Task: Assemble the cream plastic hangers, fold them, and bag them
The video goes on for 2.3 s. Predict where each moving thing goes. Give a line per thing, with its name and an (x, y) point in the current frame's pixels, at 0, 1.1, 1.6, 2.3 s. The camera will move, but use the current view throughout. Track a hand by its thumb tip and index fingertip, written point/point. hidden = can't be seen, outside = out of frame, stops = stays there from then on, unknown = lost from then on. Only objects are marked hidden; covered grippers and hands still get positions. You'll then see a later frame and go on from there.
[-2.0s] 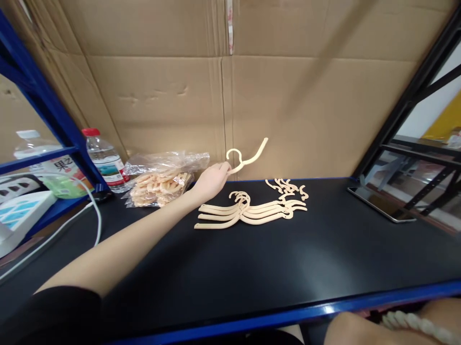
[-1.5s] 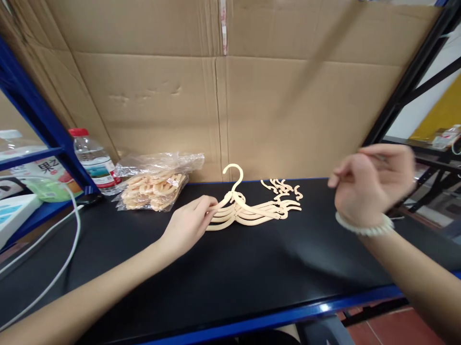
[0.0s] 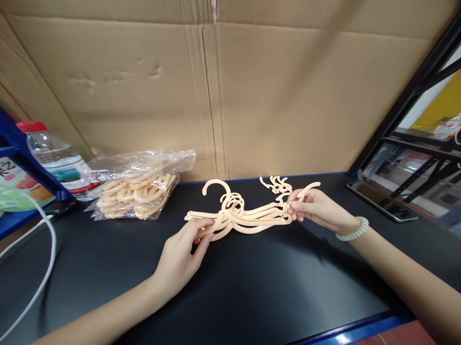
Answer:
cream plastic hanger: (224, 212) (232, 222) (226, 213) (214, 199)
cream hanger end piece: (302, 195) (289, 202) (294, 199) (289, 201)
left hand: (209, 234)/(212, 225) (210, 234)/(216, 230) (209, 234)/(214, 226) (201, 225)/(204, 219)
right hand: (289, 205)/(289, 206) (281, 221)/(285, 220) (278, 214)/(283, 215) (300, 195)/(297, 194)

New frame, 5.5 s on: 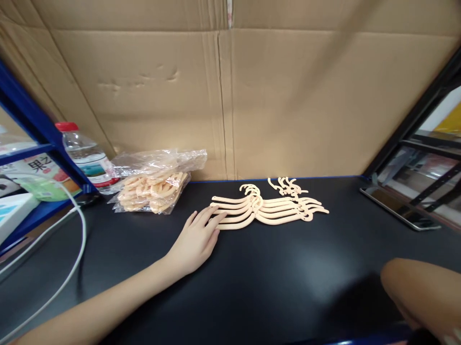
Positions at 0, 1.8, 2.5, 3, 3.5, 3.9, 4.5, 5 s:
cream hanger end piece: hidden hidden hidden (296, 189) (295, 189) (279, 184) (203, 218) (199, 211)
left hand: (216, 228)/(229, 214) (216, 228)/(228, 216) (215, 229)/(229, 215) (216, 230)/(229, 218) (217, 230)/(231, 215) (228, 240)/(239, 227) (215, 219)/(215, 231) (216, 218)/(214, 221)

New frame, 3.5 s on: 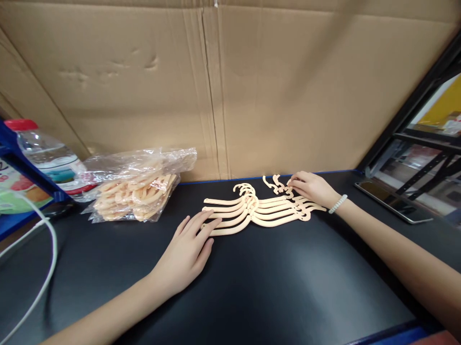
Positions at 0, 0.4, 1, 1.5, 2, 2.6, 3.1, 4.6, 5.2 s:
cream plastic hanger: (251, 218) (251, 218) (251, 219) (257, 214) (275, 209) (277, 216) (277, 221) (267, 239) (266, 238)
cream hanger end piece: (290, 187) (274, 184) (190, 229) (186, 221) (176, 217) (186, 214) (190, 212) (185, 212) (180, 212)
left hand: (209, 239)/(223, 221) (221, 251)/(232, 235) (204, 230)/(205, 243) (205, 227)/(203, 230) (198, 225)/(196, 227) (198, 225)/(203, 226) (199, 225)/(201, 231) (194, 226)/(187, 234) (193, 224)/(187, 231)
right hand: (293, 185)/(289, 189) (287, 182)/(286, 182) (260, 228)/(257, 223) (264, 224)/(269, 226) (272, 219)/(269, 214) (278, 224)/(267, 220) (276, 228)/(265, 226) (261, 250)/(253, 244) (261, 249)/(253, 241)

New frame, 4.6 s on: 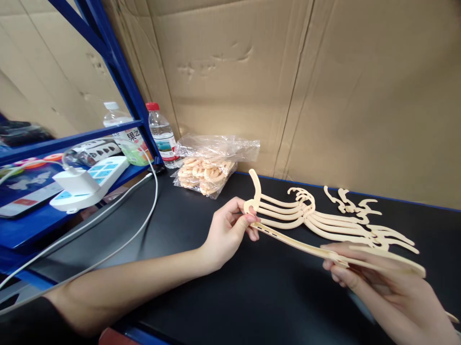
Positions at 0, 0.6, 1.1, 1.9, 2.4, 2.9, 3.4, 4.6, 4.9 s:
cream plastic hanger: (334, 257) (334, 256) (343, 253) (349, 251) (350, 251) (348, 255) (347, 218) (316, 258) (319, 259)
cream hanger end piece: (255, 197) (249, 196) (241, 198) (249, 204) (251, 204) (245, 200) (245, 209) (234, 236) (235, 236)
left hand: (263, 214)/(252, 218) (261, 211)/(251, 215) (265, 214)/(256, 216) (264, 222)/(263, 227) (267, 224)/(258, 225) (270, 223)/(255, 224) (271, 239)/(263, 244) (266, 280)/(295, 271) (276, 290)/(303, 285)
right hand: (331, 268)/(322, 256) (331, 266)/(323, 254) (343, 264)/(334, 255) (348, 260)/(338, 251) (347, 261)/(339, 253) (343, 268)/(334, 257) (342, 230)/(343, 229) (328, 261)/(327, 265) (335, 253)/(338, 254)

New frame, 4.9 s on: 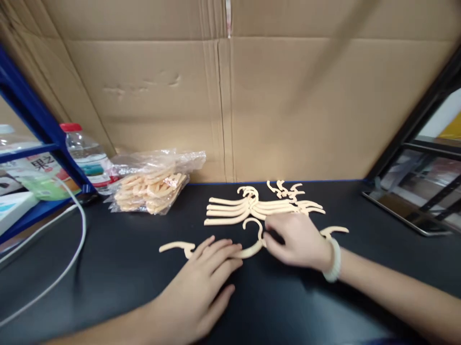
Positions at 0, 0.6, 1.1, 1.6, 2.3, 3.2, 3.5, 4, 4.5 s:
cream plastic hanger: (249, 212) (249, 212) (249, 212) (249, 212) (251, 212) (284, 214) (287, 217) stops
cream hanger end piece: hidden (291, 189) (293, 184) (237, 212) (190, 225) (190, 230) (184, 218) (215, 215) (186, 220)
left hand: (224, 283)/(246, 267) (225, 288)/(247, 289) (230, 305)/(252, 306) (236, 265)/(242, 246) (216, 229)/(210, 237) (216, 233)/(213, 238) (207, 222)/(200, 246) (212, 225)/(204, 223) (214, 230)/(206, 230)
right hand: (269, 231)/(272, 232) (284, 192)/(284, 188) (289, 184)/(293, 187) (258, 199)/(261, 200) (265, 218)/(270, 223) (287, 222)/(281, 216) (288, 226)/(282, 220) (286, 228)/(283, 223) (286, 229)/(281, 224)

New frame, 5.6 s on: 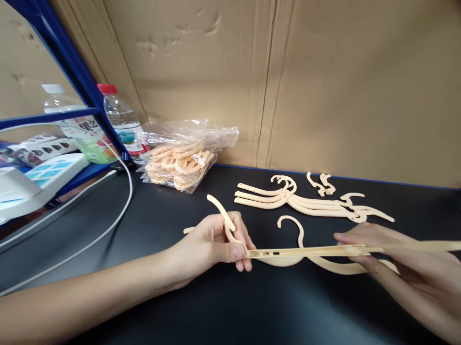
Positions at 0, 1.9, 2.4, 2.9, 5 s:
cream plastic hanger: (355, 250) (345, 206) (299, 242) (302, 228) (301, 220)
cream hanger end piece: (228, 224) (220, 222) (208, 233) (216, 217) (223, 206)
left hand: (257, 251)/(244, 249) (271, 272)/(254, 285) (264, 298)/(276, 297) (261, 280)/(280, 270) (251, 268)/(274, 240)
right hand: (361, 257)/(342, 243) (357, 247)/(354, 215) (330, 273)/(311, 265) (334, 252)/(319, 250) unknown

